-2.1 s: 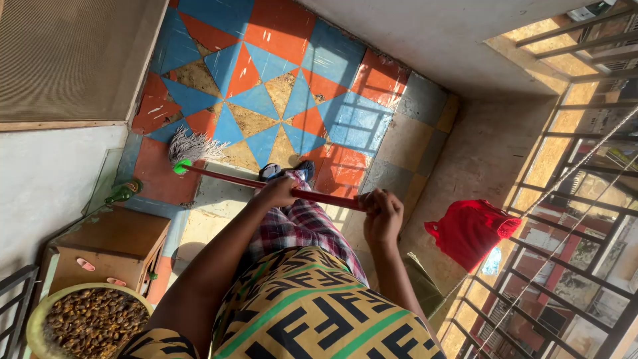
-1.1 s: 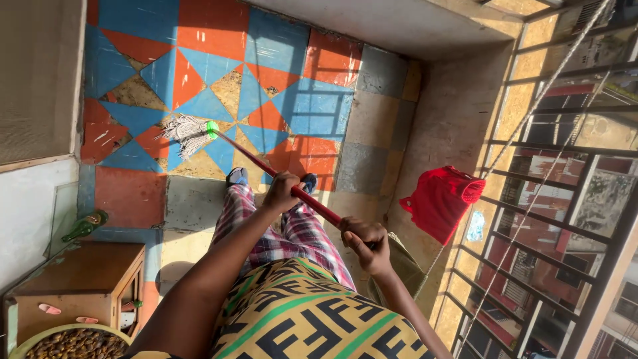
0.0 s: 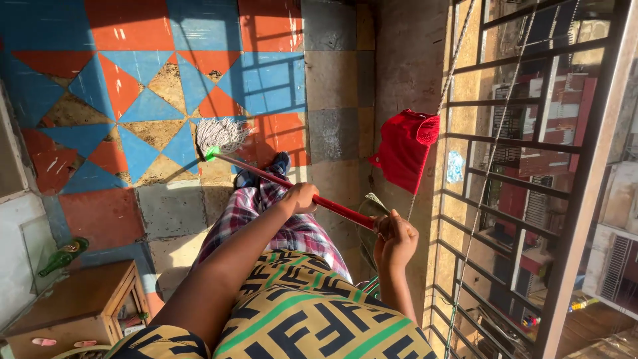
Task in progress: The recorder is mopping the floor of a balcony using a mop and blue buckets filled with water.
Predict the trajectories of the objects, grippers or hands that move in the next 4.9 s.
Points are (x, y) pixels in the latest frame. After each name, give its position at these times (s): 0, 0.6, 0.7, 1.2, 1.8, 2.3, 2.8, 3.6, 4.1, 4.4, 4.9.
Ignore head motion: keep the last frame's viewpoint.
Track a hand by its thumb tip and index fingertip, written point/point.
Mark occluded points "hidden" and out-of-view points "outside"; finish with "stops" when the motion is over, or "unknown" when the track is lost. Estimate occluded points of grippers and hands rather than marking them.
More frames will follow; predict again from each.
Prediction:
red-handled string mop: (276, 181) (184, 199) (186, 199) (274, 188) (396, 194) (361, 202) (245, 206) (299, 207) (406, 197) (428, 207) (403, 213)
left hand: (315, 202)/(313, 202) (232, 201)/(227, 202) (235, 203)/(231, 202) (311, 201)/(302, 205) (406, 214)/(396, 215) (383, 218)/(373, 221) (282, 217)/(279, 215) (325, 218)/(314, 222) (401, 216)/(394, 216) (417, 227)/(410, 223) (402, 234)/(394, 233)
right hand: (396, 214)/(392, 237) (274, 204)/(279, 222) (277, 207)/(280, 226) (370, 233)/(371, 252) (479, 262)/(471, 281) (463, 260)/(451, 279) (347, 234)/(347, 250) (370, 265)/(380, 281) (435, 272)/(439, 288) (452, 267)/(447, 282) (475, 278)/(464, 294)

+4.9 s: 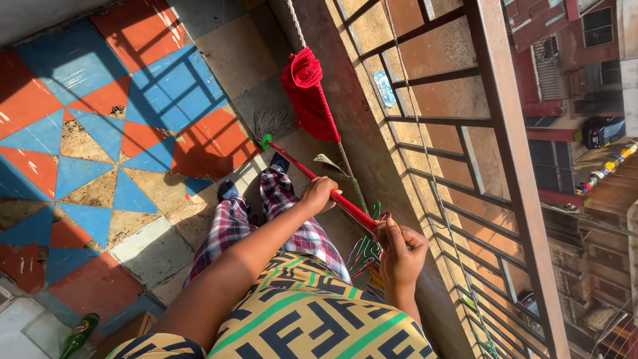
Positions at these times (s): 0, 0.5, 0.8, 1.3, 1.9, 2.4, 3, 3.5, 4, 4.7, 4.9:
red-handled string mop: (314, 177) (245, 216) (230, 237) (237, 196) (308, 167) (376, 161) (311, 189) (203, 225) (221, 234) (312, 217) (289, 230)
left hand: (341, 193)/(331, 197) (282, 219)/(279, 216) (274, 237)/(277, 231) (277, 198)/(272, 193) (334, 180)/(325, 186) (373, 186)/(362, 185) (322, 212)/(324, 210) (246, 234)/(243, 232) (267, 229)/(260, 235) (340, 230)/(329, 232) (323, 242)/(318, 241)
right hand: (392, 222)/(385, 244) (335, 223)/(332, 244) (346, 229)/(347, 251) (326, 250)/(330, 236) (379, 237)/(386, 242) (400, 231)/(406, 236) (386, 241)/(380, 253) (287, 255)/(291, 260) (292, 292)/(308, 298) (370, 288)/(367, 303) (372, 286)/(367, 304)

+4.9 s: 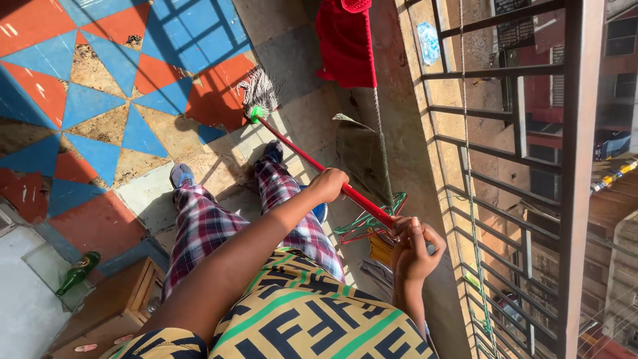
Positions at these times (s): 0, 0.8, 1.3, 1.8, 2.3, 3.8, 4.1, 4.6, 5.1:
red-handled string mop: (319, 168) (75, 207) (26, 240) (164, 186) (320, 148) outside outside (468, 353) (410, 336)
left hand: (347, 190)/(341, 189) (161, 205)/(156, 204) (128, 216)/(124, 222) (227, 197)/(223, 202) (328, 176)/(318, 180) outside/(435, 337) outside outside outside
right hand: (412, 221)/(405, 239) (184, 209)/(189, 224) (93, 273)/(117, 282) (217, 275)/(233, 286) (329, 252)/(335, 263) (308, 315)/(308, 314) (351, 327)/(366, 320) (391, 318)/(398, 309) (369, 308)/(383, 301)

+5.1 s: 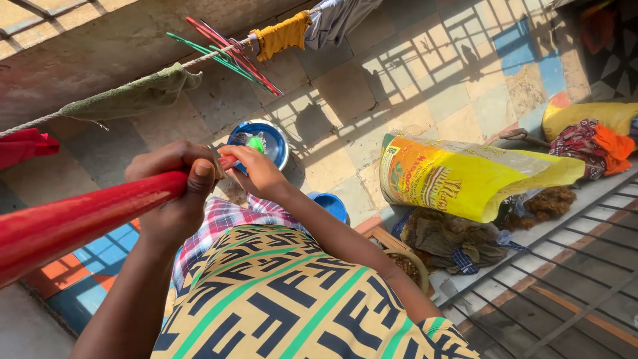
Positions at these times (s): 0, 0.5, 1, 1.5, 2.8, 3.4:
red-handled string mop: (174, 184) (258, 187) (280, 165) (306, 113) (416, 52) (407, 88)
blue bucket with white rim: (258, 147) (258, 147) (282, 123) (332, 88) (371, 63) (371, 63)
left hand: (214, 163)/(214, 174) (280, 213)/(264, 218) (280, 191)/(275, 202) (285, 133)/(268, 148) (416, 28)/(419, 18) (379, 127)/(378, 127)
right hand: (226, 174)/(220, 155) (253, 185)/(253, 177) (276, 159)/(278, 155) (310, 117)/(306, 110) (413, 67)/(408, 57) (406, 99)/(397, 98)

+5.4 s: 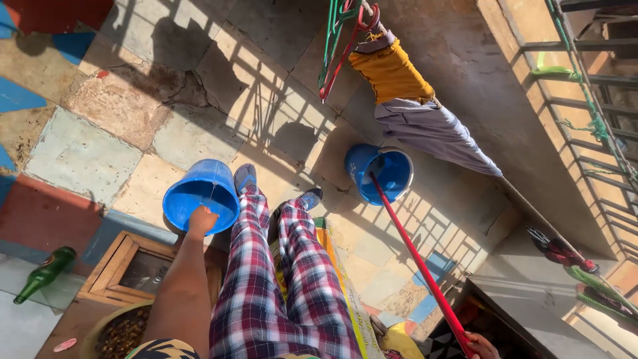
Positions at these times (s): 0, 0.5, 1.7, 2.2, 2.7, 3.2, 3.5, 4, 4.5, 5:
red-handled string mop: hidden (473, 323) (597, 307) (629, 310) (617, 296) (594, 292) (576, 286) (547, 261) (590, 312) (595, 330)
small blue bucket: (201, 199) (250, 183) (346, 198) (380, 224) (390, 229) (405, 229) (408, 218) (411, 202) (430, 213) (430, 213)
left hand: (219, 211)/(211, 211) (253, 196)/(245, 190) (344, 198)/(337, 202) (372, 226)/(369, 225) (384, 225)/(382, 224) (404, 228)/(401, 230) (411, 220)/(409, 222) (418, 210)/(410, 210) (450, 234)/(439, 224) (558, 285)/(546, 287)

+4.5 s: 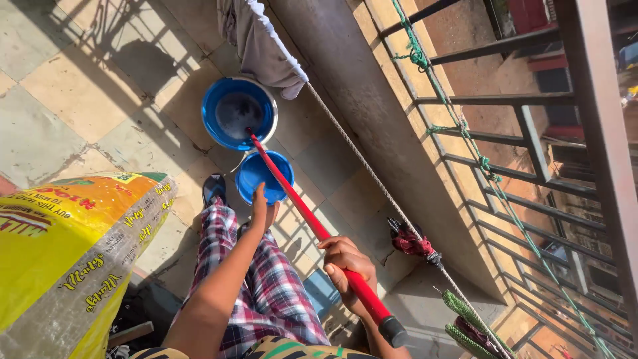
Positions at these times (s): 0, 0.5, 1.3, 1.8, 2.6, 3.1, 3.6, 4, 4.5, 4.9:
red-handled string mop: (307, 214) (304, 240) (355, 167) (318, 128) (414, 76) (467, 93) (421, 121) (415, 108) (407, 102) (417, 89)
left hand: (277, 197)/(262, 178) (306, 202)/(294, 205) (228, 220)/(244, 166) (147, 170)/(154, 140) (163, 131)/(164, 104) (287, 141)/(305, 102) (292, 153)/(281, 136) (296, 147)/(279, 137) stops
right hand: (326, 265)/(330, 267) (315, 317)/(322, 306) (264, 144)/(270, 143) (249, 112)/(258, 123) (290, 53)/(290, 88) (411, 171)/(330, 94) (412, 253)/(302, 145) (393, 220)/(300, 140) (358, 214)/(294, 136) (355, 204)/(291, 133)

